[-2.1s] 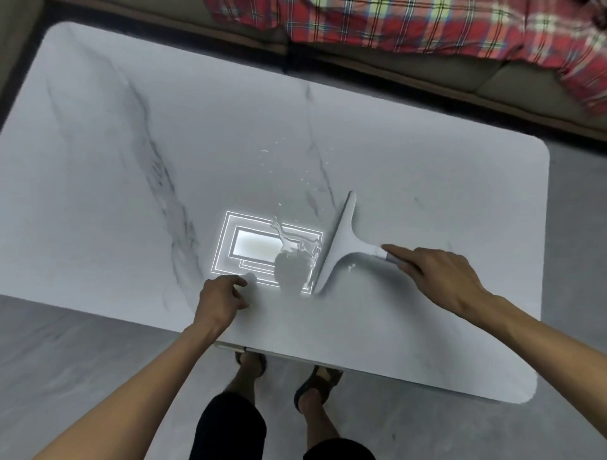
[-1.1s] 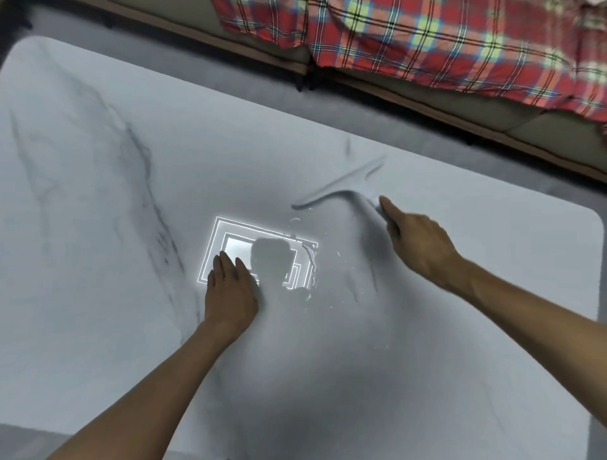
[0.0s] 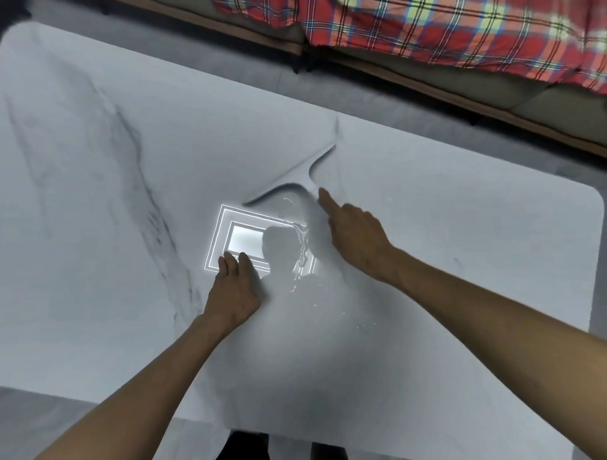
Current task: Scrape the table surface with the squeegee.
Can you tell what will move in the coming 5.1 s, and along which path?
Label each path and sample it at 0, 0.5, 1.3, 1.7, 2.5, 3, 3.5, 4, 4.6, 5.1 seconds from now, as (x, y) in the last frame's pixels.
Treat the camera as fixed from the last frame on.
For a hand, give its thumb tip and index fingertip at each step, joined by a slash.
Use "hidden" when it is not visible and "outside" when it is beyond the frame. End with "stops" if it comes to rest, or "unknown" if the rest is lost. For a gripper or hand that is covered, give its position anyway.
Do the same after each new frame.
white squeegee: (299, 176) (372, 218) (311, 253) (384, 324) (331, 375) (315, 426) (259, 381) (374, 413) (376, 440) (462, 459)
left hand: (243, 294)/(239, 263) (242, 316)/(245, 281) (240, 321)/(250, 292) (273, 374)/(280, 338) (268, 397)/(269, 373) (234, 412)/(239, 380) (202, 417)/(205, 385) (263, 417)/(273, 394) outside/(310, 431) outside/(343, 436)
right hand: (338, 223)/(323, 186) (405, 245)/(402, 228) (354, 299)/(340, 264) (442, 357)/(418, 324) (389, 382)/(365, 364) (373, 437)/(346, 413) (313, 378)/(294, 362) (439, 448)/(416, 413) (424, 441)/(400, 425) outside/(485, 449)

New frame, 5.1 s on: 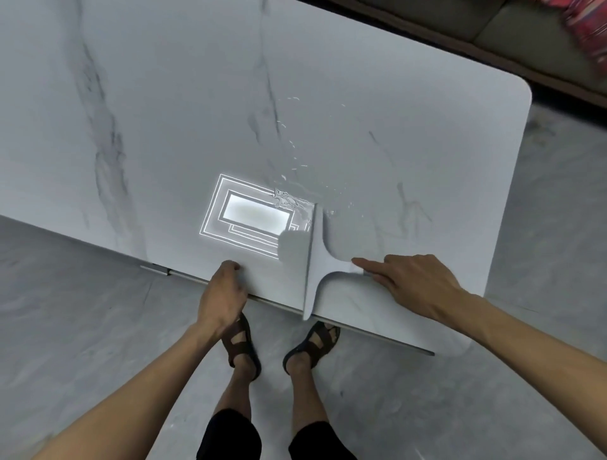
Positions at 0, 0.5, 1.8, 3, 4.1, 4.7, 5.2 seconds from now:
white squeegee: (323, 263) (319, 286) (330, 230) (306, 11) (306, 64) outside (294, 128)
left hand: (235, 289)/(234, 267) (232, 295)/(230, 274) (230, 260)/(232, 252) (234, 137)/(234, 131) (231, 146)/(234, 138) (214, 170)/(221, 160) (239, 217)/(243, 205)
right hand: (366, 273)/(347, 257) (365, 284)/(343, 272) (378, 232)/(360, 222) (332, 39)/(331, 27) (336, 96)/(330, 73) (312, 19)/(312, 12) (341, 160)/(324, 138)

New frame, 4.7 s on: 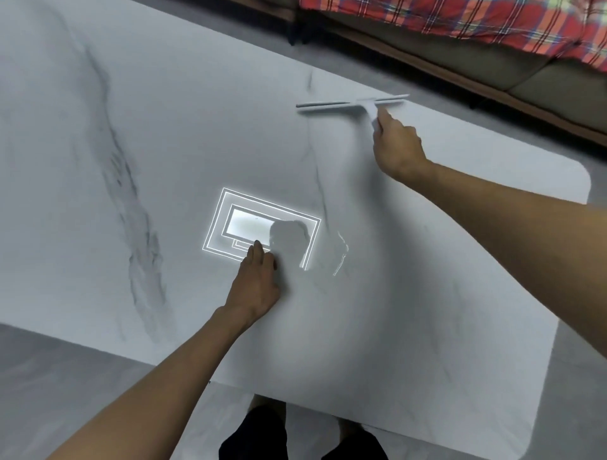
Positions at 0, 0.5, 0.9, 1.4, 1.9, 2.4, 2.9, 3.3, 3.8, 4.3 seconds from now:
white squeegee: (367, 103) (359, 252) (418, 301) (304, 204) (385, 314) (359, 416) (461, 386) (436, 404) (461, 391) (476, 157)
left hand: (265, 284)/(269, 268) (293, 337)/(294, 319) (314, 366)/(320, 353) (255, 358)/(253, 341) (290, 357)/(288, 347) (303, 377)/(300, 367) (340, 387)/(335, 370) (341, 373)/(333, 357) (351, 368)/(340, 354) (359, 309)/(366, 308)
right hand: (380, 133)/(377, 119) (412, 292)/(392, 265) (471, 323)/(447, 295) (324, 233)/(315, 201) (458, 347)/(431, 324) (414, 413)/(386, 402) (534, 400)/(501, 376) (494, 406)/(464, 392) (521, 384)/(492, 376) (491, 181)/(479, 163)

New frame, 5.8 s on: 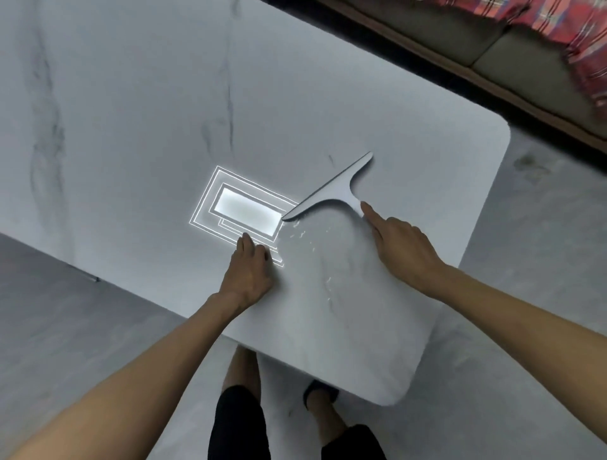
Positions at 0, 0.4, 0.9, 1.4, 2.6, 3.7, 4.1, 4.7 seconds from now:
white squeegee: (339, 189) (366, 164) (318, 210) (394, 103) (427, 167) (476, 174) (464, 175) (444, 176)
left hand: (259, 274)/(261, 258) (261, 271)/(265, 262) (248, 259)/(250, 249) (285, 254)/(283, 238) (314, 255)/(307, 231) (316, 255)/(308, 237) (317, 259)/(309, 235) (277, 281)/(284, 261)
right hand: (381, 232)/(365, 200) (393, 188)/(382, 167) (372, 251)/(349, 220) (413, 124)/(408, 116) (441, 220)/(442, 181) (466, 211)/(488, 176) unknown

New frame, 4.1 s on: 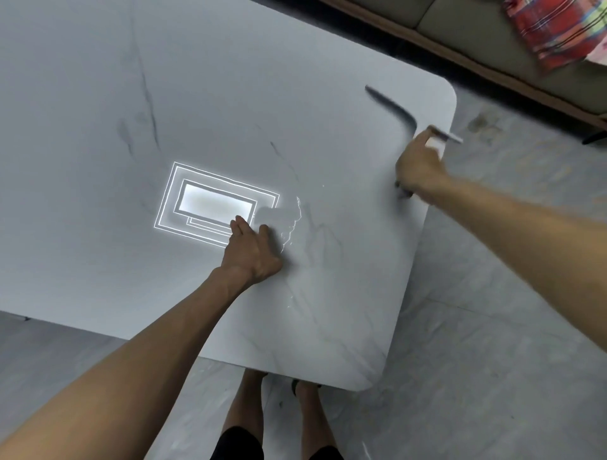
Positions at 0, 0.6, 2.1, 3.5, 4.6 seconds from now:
white squeegee: (408, 149) (387, 153) (254, 234) (265, 335) (370, 352)
left hand: (272, 257)/(261, 232) (228, 289)/(234, 265) (195, 358)/(199, 345) (136, 387)/(136, 373) (290, 392)/(287, 372)

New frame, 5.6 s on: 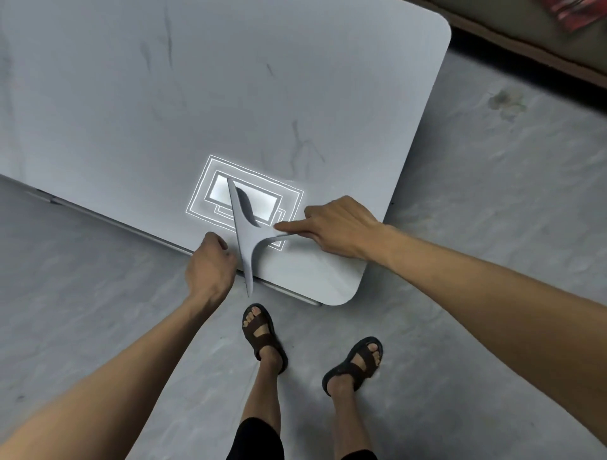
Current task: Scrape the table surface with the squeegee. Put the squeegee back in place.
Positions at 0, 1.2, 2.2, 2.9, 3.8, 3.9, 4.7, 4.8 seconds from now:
white squeegee: (250, 235) (389, 115) (294, 128) (338, 236) (411, 242) (427, 244) (365, 303) (381, 366)
left hand: (224, 251)/(223, 247) (283, 255)/(283, 245) (188, 252)/(188, 248) (236, 266)/(237, 260) (287, 279)/(284, 272) (287, 277)/(285, 271) (350, 391)/(332, 400) outside
right hand: (302, 220)/(274, 217) (403, 154)/(400, 126) (289, 166)/(302, 138) (402, 254)/(374, 232) (472, 263)/(450, 244) (486, 265)/(464, 245) (380, 350)/(375, 343) (387, 448)/(384, 430)

